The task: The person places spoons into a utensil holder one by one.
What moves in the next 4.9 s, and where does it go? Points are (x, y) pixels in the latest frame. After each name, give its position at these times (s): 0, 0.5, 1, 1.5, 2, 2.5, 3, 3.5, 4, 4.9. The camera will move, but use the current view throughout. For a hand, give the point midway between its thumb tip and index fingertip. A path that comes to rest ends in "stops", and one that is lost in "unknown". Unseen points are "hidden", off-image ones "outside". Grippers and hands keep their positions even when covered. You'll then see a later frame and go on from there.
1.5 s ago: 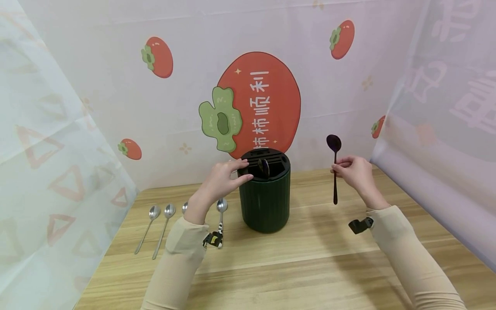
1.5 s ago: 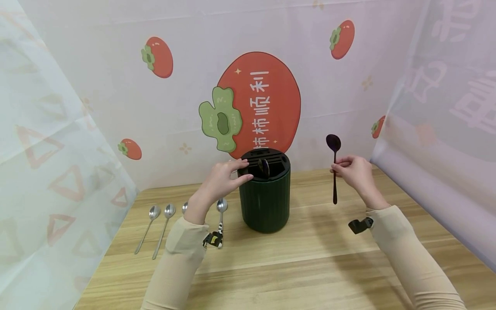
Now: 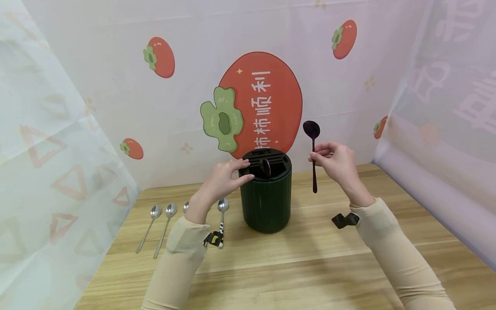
dark purple metal spoon: (313, 156) (309, 152) (301, 148) (298, 142) (292, 138) (289, 132) (284, 129) (280, 135) (280, 140) (280, 145)
right hand: (314, 153) (308, 149) (301, 146) (298, 140) (292, 136) (288, 129) (283, 126) (279, 132) (280, 136) (280, 142)

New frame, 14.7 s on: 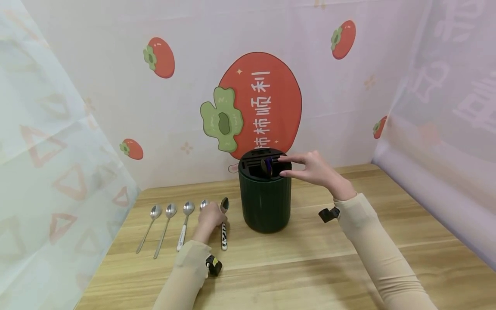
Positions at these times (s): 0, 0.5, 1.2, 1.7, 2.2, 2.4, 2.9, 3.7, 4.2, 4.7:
spoon with black-and-white handle: (224, 224) (224, 223) (222, 219) (223, 210) (224, 201) (223, 197) (224, 185) (225, 166) (226, 154) (230, 145)
left hand: (223, 222) (223, 221) (223, 216) (223, 206) (223, 197) (223, 192) (223, 182) (224, 162) (224, 151) (227, 140)

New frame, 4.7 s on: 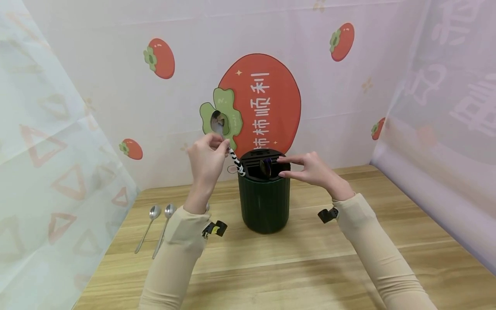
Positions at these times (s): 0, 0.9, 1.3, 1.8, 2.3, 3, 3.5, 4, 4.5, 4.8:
spoon with black-and-white handle: (229, 146) (240, 144) (243, 146) (245, 150) (247, 153) (248, 157) (248, 159) (248, 161) (256, 165) hidden
left hand: (227, 141) (240, 139) (242, 142) (244, 147) (247, 149) (248, 152) (248, 155) (249, 158) (245, 157) (240, 157)

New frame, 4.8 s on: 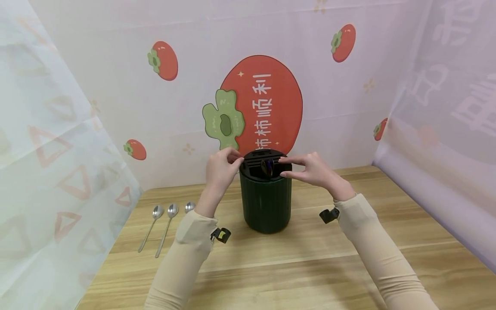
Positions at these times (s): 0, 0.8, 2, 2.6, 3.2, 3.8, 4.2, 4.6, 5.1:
left hand: (242, 157) (223, 174) (208, 203) (202, 215) (201, 217) (201, 217) (203, 217) (205, 219) (207, 218)

